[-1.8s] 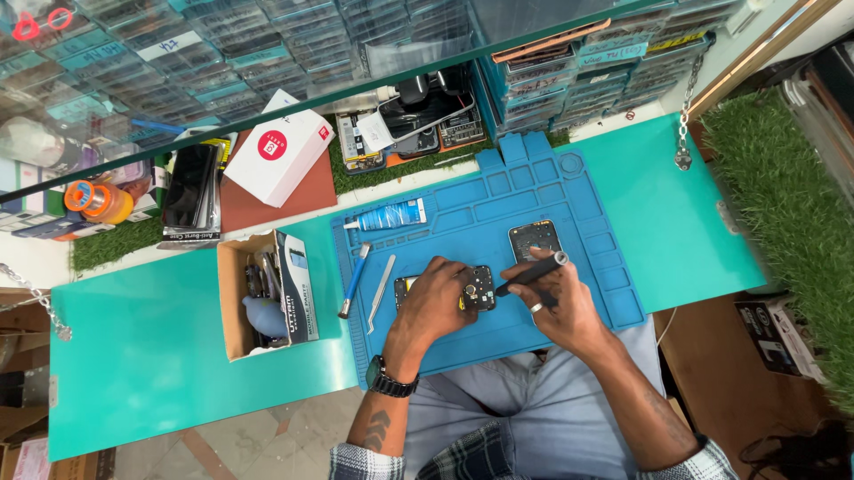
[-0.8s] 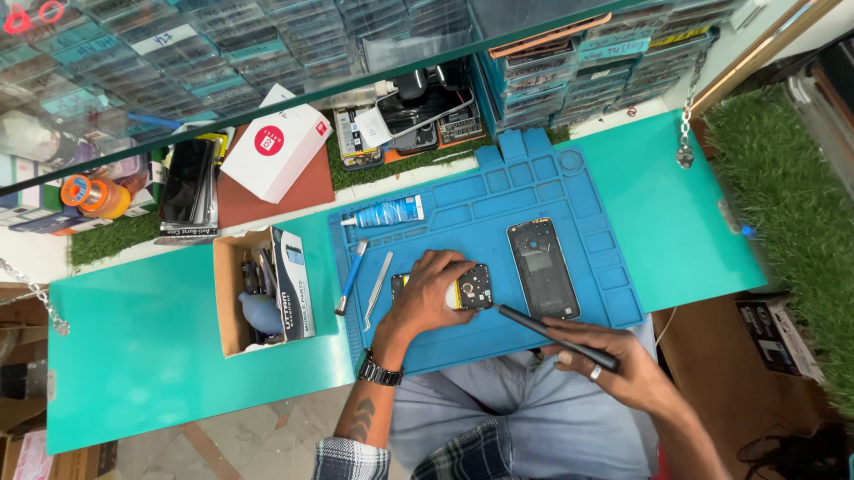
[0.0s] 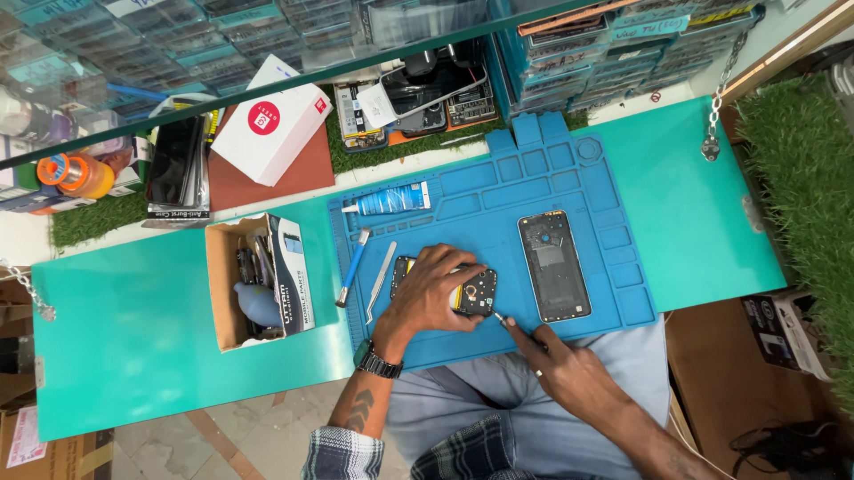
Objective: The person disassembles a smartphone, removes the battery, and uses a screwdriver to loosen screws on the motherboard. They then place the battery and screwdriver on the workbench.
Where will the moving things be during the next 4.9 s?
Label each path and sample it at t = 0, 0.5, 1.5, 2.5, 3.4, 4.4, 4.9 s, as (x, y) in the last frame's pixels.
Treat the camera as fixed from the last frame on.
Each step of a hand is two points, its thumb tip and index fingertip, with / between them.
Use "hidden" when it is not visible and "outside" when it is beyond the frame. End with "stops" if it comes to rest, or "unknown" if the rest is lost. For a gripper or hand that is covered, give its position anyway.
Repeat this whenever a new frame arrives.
black pen-style screwdriver: (531, 347) (532, 424) (501, 427) (467, 354) (429, 375) (398, 403) (386, 386)
opened smartphone body: (444, 285) (459, 371) (405, 349) (374, 368) (357, 388) (340, 408) (328, 403)
white phone battery with yellow edges: (436, 284) (450, 369) (398, 348) (367, 367) (351, 387) (335, 407) (322, 402)
left hand: (479, 321)/(485, 270) (495, 407)/(499, 355) (436, 379)/(440, 335) (404, 391)/(405, 356) (384, 407)/(385, 376) (367, 429)/(363, 392) (354, 422)/(350, 388)
right hand: (540, 366)/(512, 322) (529, 447)/(526, 394) (509, 414)/(485, 397) (452, 357)/(471, 337) (416, 379)/(432, 357) (385, 412)/(394, 387) (376, 392)/(386, 373)

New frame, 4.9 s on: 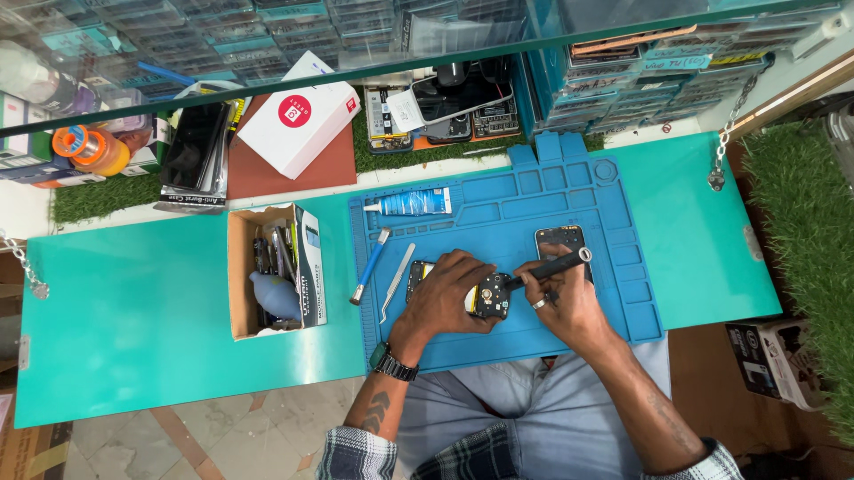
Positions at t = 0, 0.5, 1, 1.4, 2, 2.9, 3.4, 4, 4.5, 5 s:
black pen-style screwdriver: (547, 269) (540, 306) (516, 311) (514, 325) (510, 336) (502, 338) (517, 329) (532, 335) (610, 345) (820, 316)
opened smartphone body: (459, 289) (469, 322) (453, 327) (451, 332) (448, 338) (443, 340) (453, 342) (470, 350) (529, 363) (689, 332)
white phone battery with yellow edges: (451, 288) (460, 321) (445, 325) (443, 331) (441, 336) (435, 338) (445, 341) (463, 349) (519, 362) (678, 330)
left hand: (496, 319)/(498, 266) (510, 354)/(511, 296) (496, 358)/(495, 300) (490, 363)/(490, 308) (487, 366)/(485, 314) (480, 369)/(479, 316) (490, 370)/(491, 319) (510, 377)/(508, 328) (573, 391)/(568, 332) (738, 369)/(740, 300)
right hand: (528, 280)/(549, 249) (521, 318)/(555, 277) (503, 324)/(528, 289) (516, 334)/(535, 317) (513, 341)/(534, 327) (500, 348)/(520, 328) (511, 339)/(526, 312) (528, 338)/(550, 315) (592, 352)/(619, 330) (796, 351)/(844, 308)

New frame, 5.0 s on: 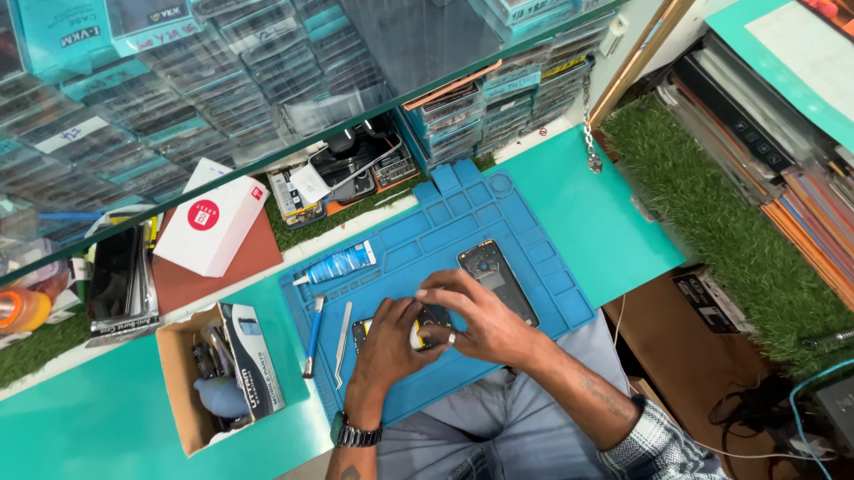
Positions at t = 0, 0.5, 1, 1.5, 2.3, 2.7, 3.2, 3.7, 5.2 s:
black pen-style screwdriver: (428, 300) (459, 272) (487, 239) (473, 236) (468, 239) (439, 259) (440, 251) (458, 241) (680, 178)
opened smartphone body: (402, 331) (408, 307) (411, 304) (421, 313) (413, 311) (416, 299) (432, 283) (443, 301) (502, 241)
white phone battery with yellow edges: (394, 332) (399, 308) (394, 309) (406, 320) (396, 317) (397, 302) (411, 287) (424, 308) (494, 243)
left hand: (446, 346)/(430, 296) (455, 323)/(438, 276) (458, 314)/(434, 279) (469, 315)/(442, 287) (460, 310)/(434, 283) (465, 305)/(442, 264) (482, 291)/(457, 251) (496, 305)/(460, 264) (486, 259)/(474, 247)
right hand: (433, 326)/(427, 292) (451, 281)/(446, 233) (476, 240)/(501, 185) (470, 239)/(488, 189) (455, 243)/(466, 199) (446, 255)/(454, 217) (461, 243)/(464, 194) (480, 247)/(479, 183) (775, 109)/outside

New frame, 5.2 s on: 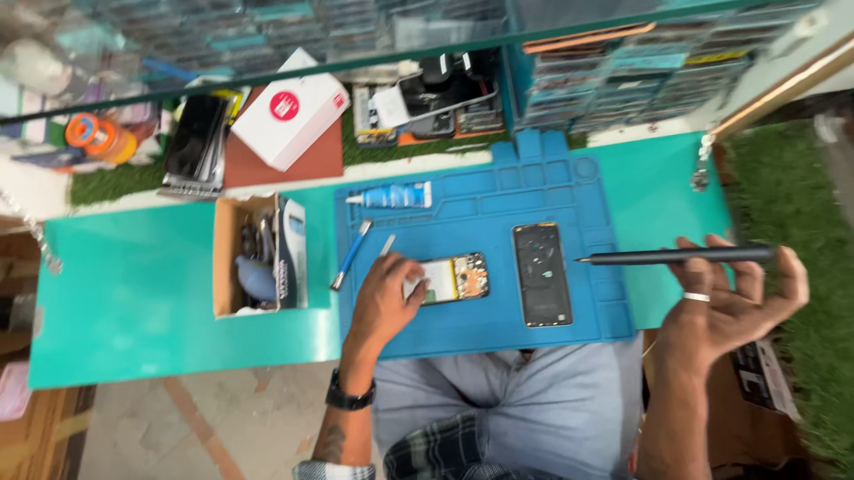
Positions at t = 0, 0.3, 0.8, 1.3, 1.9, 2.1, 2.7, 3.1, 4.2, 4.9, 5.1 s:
black pen-style screwdriver: (681, 255) (627, 271) (600, 298) (554, 278) stops
opened smartphone body: (443, 280) (393, 313) (393, 313) (445, 286) (384, 298) (366, 293) (338, 285) (351, 286) (352, 285) (370, 307) (368, 309)
white phone battery with yellow edges: (432, 281) (381, 316) (381, 316) (440, 287) (380, 308) (361, 302) (330, 294) (345, 296) (347, 294) (362, 317) (364, 320)
left hand: (434, 284)/(428, 272) (406, 319)/(401, 315) (456, 376)/(449, 372) (466, 314)/(439, 265) (417, 327)/(379, 291) (397, 317)/(359, 283) (370, 312)/(335, 277) (388, 316)/(348, 277) (364, 348)/(355, 257) (381, 369)/(369, 273) (378, 374)/(367, 276)
right hand: (691, 260)/(774, 258) (597, 277)/(657, 276) (573, 295)/(599, 268) (581, 311)/(594, 302) (419, 293)/(421, 282) (403, 275)/(404, 267) (382, 267)/(387, 261) (460, 275)/(468, 267) (388, 266)/(379, 259) (384, 315)/(386, 302) (392, 317)/(392, 308)

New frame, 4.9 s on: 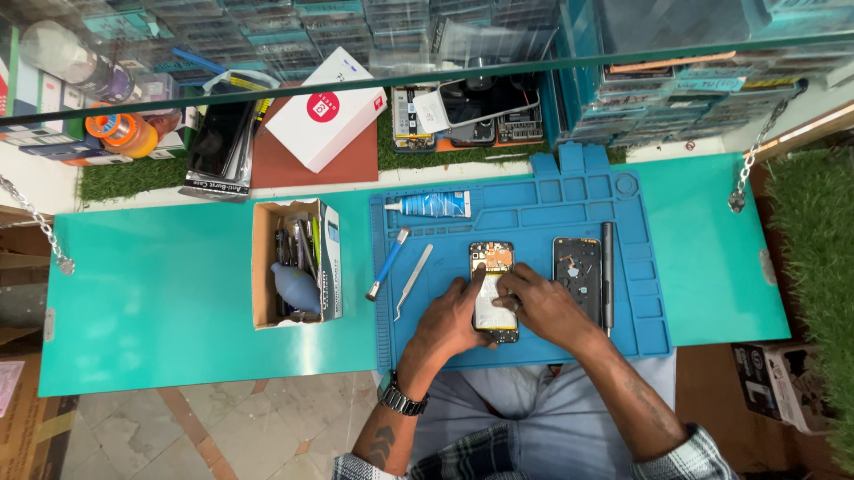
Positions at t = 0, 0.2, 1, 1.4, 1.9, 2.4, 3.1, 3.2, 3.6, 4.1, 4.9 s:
opened smartphone body: (494, 292) (493, 294) (480, 289) (463, 296) (461, 273) (477, 347) (493, 349) (490, 351) (483, 378) (474, 417) (452, 479)
white phone battery with yellow edges: (494, 301) (494, 304) (482, 300) (463, 307) (461, 282) (481, 357) (497, 360) (495, 362) hidden hidden outside
left hand: (497, 353)/(483, 261) (494, 357)/(483, 263) (484, 351)/(469, 266) (464, 352)/(452, 272) (468, 312)/(441, 250) (496, 344)/(478, 318) (519, 339)/(480, 305) (514, 340)/(478, 309) (454, 356)/(487, 345) (452, 381)/(487, 410) (446, 390)/(451, 433)
right hand: (502, 300)/(504, 288) (506, 303)/(507, 295) (500, 302)/(503, 296) (489, 309)/(496, 303) (479, 288)/(484, 280) (504, 364)/(512, 350) (520, 381)/(531, 357) (519, 370)/(528, 359) (510, 457)/(511, 455) (484, 458)/(478, 459) outside

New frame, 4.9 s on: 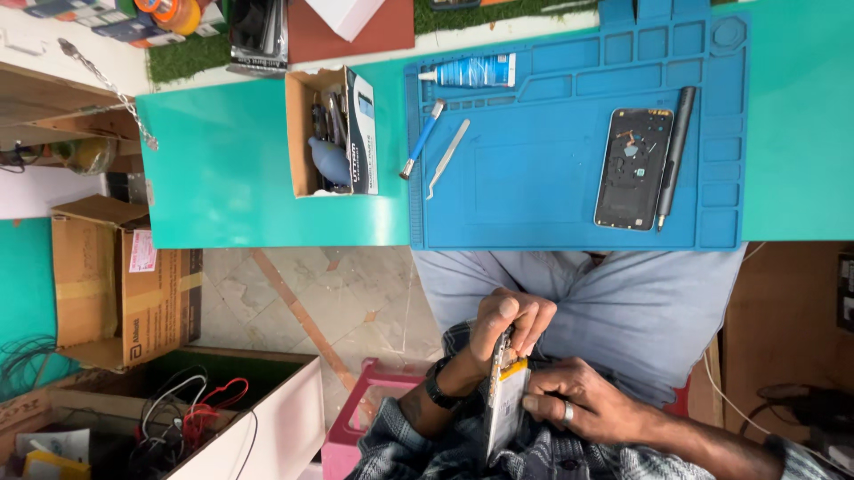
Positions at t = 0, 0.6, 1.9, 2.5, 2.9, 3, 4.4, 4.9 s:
opened smartphone body: (496, 393) (499, 219) (504, 152) (496, 142) stops
white phone battery with yellow edges: (508, 408) (531, 228) (547, 170) (469, 148) (469, 154) (470, 155) hidden (518, 118)
left hand: (497, 303)/(502, 346) (479, 127)/(488, 161) (470, 93)/(458, 73) (461, 145)/(458, 128) (463, 167)/(455, 151) (463, 168)/(455, 152) (480, 183)/(472, 160) (509, 144)/(504, 105)
right hand: (540, 408)/(561, 421) (522, 225)/(531, 207) (540, 167)/(552, 166) (501, 163)/(513, 123) (490, 140)/(494, 121) (493, 138)/(494, 122) (591, 198)/(571, 103) (509, 142)/(525, 80)

